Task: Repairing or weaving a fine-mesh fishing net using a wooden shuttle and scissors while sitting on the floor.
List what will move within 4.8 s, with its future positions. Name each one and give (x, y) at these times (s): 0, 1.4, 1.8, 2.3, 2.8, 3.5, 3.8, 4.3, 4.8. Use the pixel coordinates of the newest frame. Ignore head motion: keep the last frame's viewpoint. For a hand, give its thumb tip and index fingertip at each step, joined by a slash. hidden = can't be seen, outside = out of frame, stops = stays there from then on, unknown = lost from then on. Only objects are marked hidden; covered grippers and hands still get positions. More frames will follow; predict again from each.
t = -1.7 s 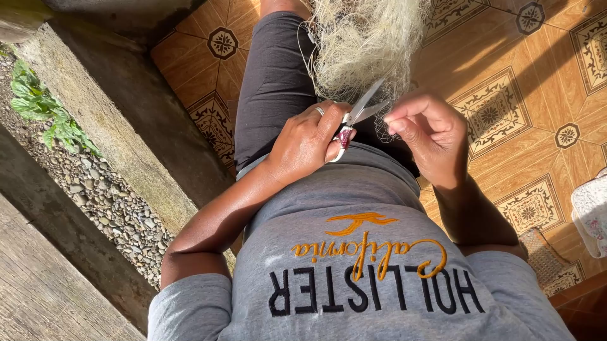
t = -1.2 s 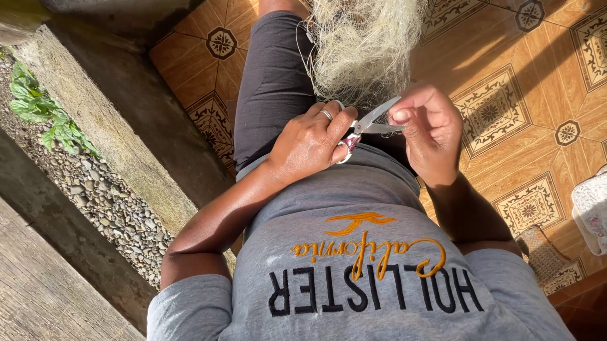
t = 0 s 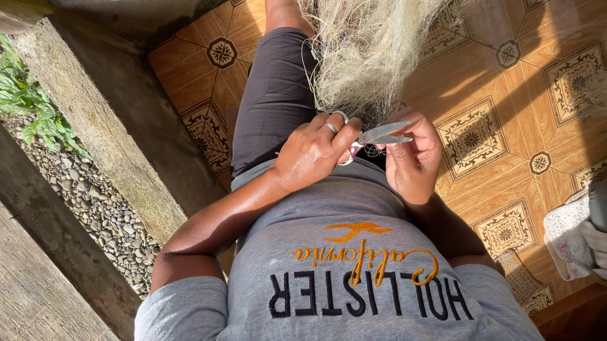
scissors with white and purple handles: (364, 138) (363, 137) (362, 136) (364, 142) (321, 143) (324, 132) stops
pale fine-mesh fishing net: (368, 52) (367, 53) (366, 54) (368, 57) (379, 65) (382, 59) (388, 61) (384, 58) (379, 62)
wooden netting shuttle: hidden (276, 156) (275, 155) (273, 155) (290, 156) (312, 158) (312, 157) (318, 166) hidden
left hand: (351, 140)/(356, 122) (351, 136)/(357, 122) (349, 133)/(355, 120) (349, 141)/(357, 128) (304, 139)/(305, 137) (395, 113)/(386, 104) (367, 90)/(364, 89) (396, 103)/(391, 95) (358, 93)/(358, 105)
right hand: (391, 137)/(392, 137) (383, 130)/(392, 132) (381, 131)/(394, 132) (389, 128)/(397, 129) (427, 132)/(426, 137) (408, 160)/(413, 159) (418, 143)/(422, 147) (437, 141)/(441, 144) (414, 118)/(420, 119)

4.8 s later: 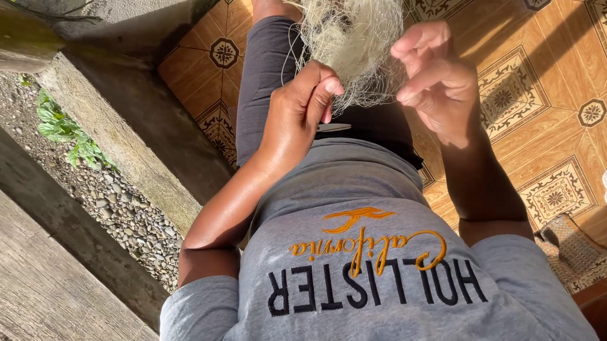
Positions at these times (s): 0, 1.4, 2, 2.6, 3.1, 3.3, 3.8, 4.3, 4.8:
pale fine-mesh fishing net: (354, 45) (350, 54) (358, 59) (359, 57) (367, 54) (369, 53) (362, 56) (359, 58) (360, 53)
wooden netting shuttle: hidden (276, 144) (274, 164) (274, 168) hidden hidden hidden hidden hidden
left hand: (337, 82)/(340, 94) (272, 66)/(284, 73) (283, 88)/(290, 101) (294, 91)/(300, 105) (310, 106)/(311, 119) (310, 112)/(309, 124) stops
right hand: (401, 97)/(407, 98) (399, 83)/(410, 81) (393, 81)/(400, 87) (439, 80)/(444, 56) (371, 100)/(372, 90) (364, 103)/(378, 59) (373, 85)/(369, 88) (373, 100)/(355, 99) (358, 102)/(352, 105)

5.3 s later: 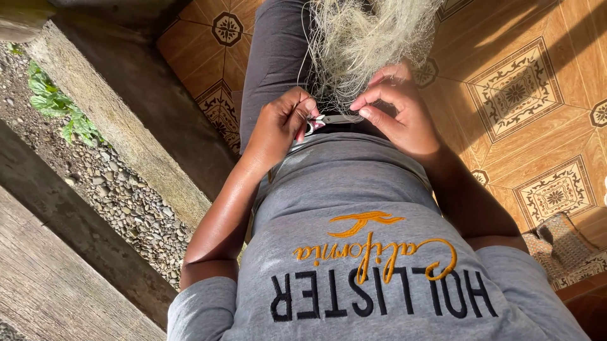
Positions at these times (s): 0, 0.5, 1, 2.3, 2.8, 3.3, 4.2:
wooden netting shuttle: hidden hidden (275, 163) hidden (279, 170) (282, 170) (286, 135)
left hand: (319, 104)/(322, 117) (322, 104)/(325, 118) (320, 92)/(323, 108) (327, 92)/(329, 109) (333, 102)/(337, 113) (337, 100)/(339, 116) (307, 84)/(316, 74)
right hand: (367, 101)/(361, 102) (363, 104)/(358, 105) (366, 115)/(356, 109) (371, 94)/(374, 83) (352, 103)/(355, 87) (352, 99)/(351, 94) (371, 110)/(368, 111)

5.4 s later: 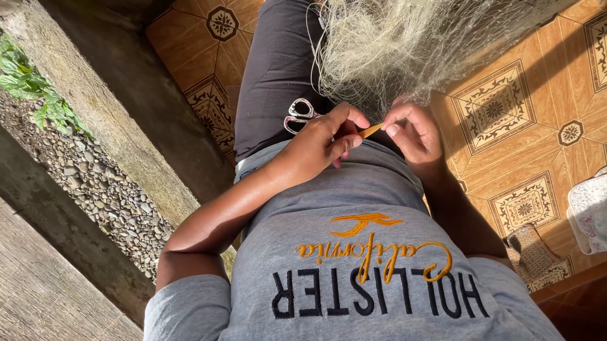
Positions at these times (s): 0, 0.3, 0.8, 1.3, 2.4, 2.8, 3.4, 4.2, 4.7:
pale fine-mesh fishing net: (394, 47) (395, 49) (396, 49) (400, 48) (401, 35) (373, 7) outside (398, 26) (406, 44)
wooden netting shuttle: (364, 134) (368, 132) (373, 138) (378, 138) (415, 117) (455, 79) (477, 61) (408, 119) (362, 70)
left hand: (358, 140)/(363, 126) (361, 137)/(364, 118) (364, 143)/(366, 122) (371, 144)/(371, 126) (410, 122)/(409, 111) (481, 58)/(477, 46) (497, 40)/(514, 2) (435, 106)/(446, 99) (340, 35)/(348, 17)
right hand: (387, 125)/(381, 127) (389, 129)/(383, 133) (389, 135)/(388, 135) (388, 135)/(390, 137) (392, 131)/(393, 112) (404, 130)/(403, 130) (415, 116)/(411, 109) (431, 105)/(414, 110) (430, 112)/(419, 112)

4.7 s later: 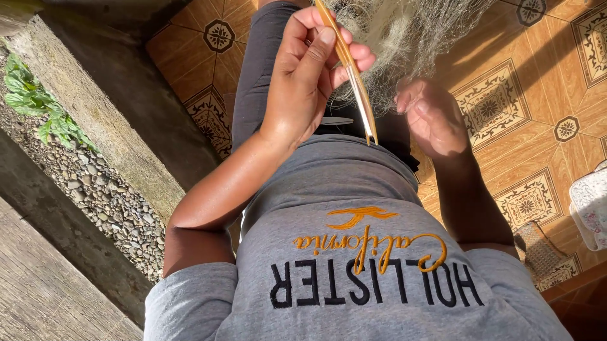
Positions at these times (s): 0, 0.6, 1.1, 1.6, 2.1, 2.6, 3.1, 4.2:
pale fine-mesh fishing net: (394, 43) (384, 33) (379, 45) (383, 41) (380, 41) (385, 27) (388, 39) (389, 45)
wooden netting shuttle: (349, 68) (400, 82) (404, 70) (384, 74) (397, 61) (385, 105) (373, 107) (392, 132)
left hand: (325, 35)/(333, 18) (391, 98)/(379, 56) (356, 159)/(359, 168) (303, 176)/(306, 184) (287, 270)/(338, 212) (390, 110)/(395, 98) (357, 114)/(353, 117) (375, 138)/(376, 131)
right hand: (421, 107)/(410, 108) (389, 118)/(389, 110) (390, 98)/(392, 96) (391, 93)/(401, 97) (400, 88)/(406, 88) (380, 121)/(387, 114) (411, 123)/(410, 120) (429, 132)/(427, 129)

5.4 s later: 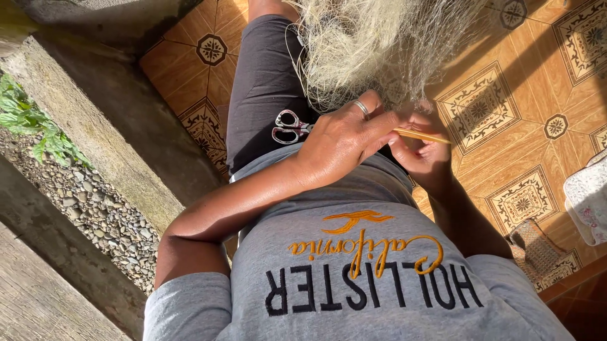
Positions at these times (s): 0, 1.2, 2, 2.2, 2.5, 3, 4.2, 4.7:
pale fine-mesh fishing net: (379, 49) (324, 41) (345, 47) (345, 47) (352, 53) (357, 59) (372, 60) (373, 61)
wooden netting shuttle: (406, 134) (428, 65) (442, 84) (432, 86) (415, 136) (409, 188) (327, 135) (319, 154)
left hand: (390, 130)/(398, 119) (421, 17)/(426, 54) (442, 70)/(448, 62) (434, 78)/(440, 67) (433, 115)/(430, 112) (391, 190)/(394, 185) (316, 145)/(311, 142) (307, 152)/(314, 151)
right hand: (392, 140)/(393, 127) (388, 107)/(401, 39) (384, 128)/(368, 107) (390, 127)/(361, 112) (399, 129)/(351, 120) (374, 112)/(368, 119) (401, 123)/(397, 121) (396, 121)/(394, 119)

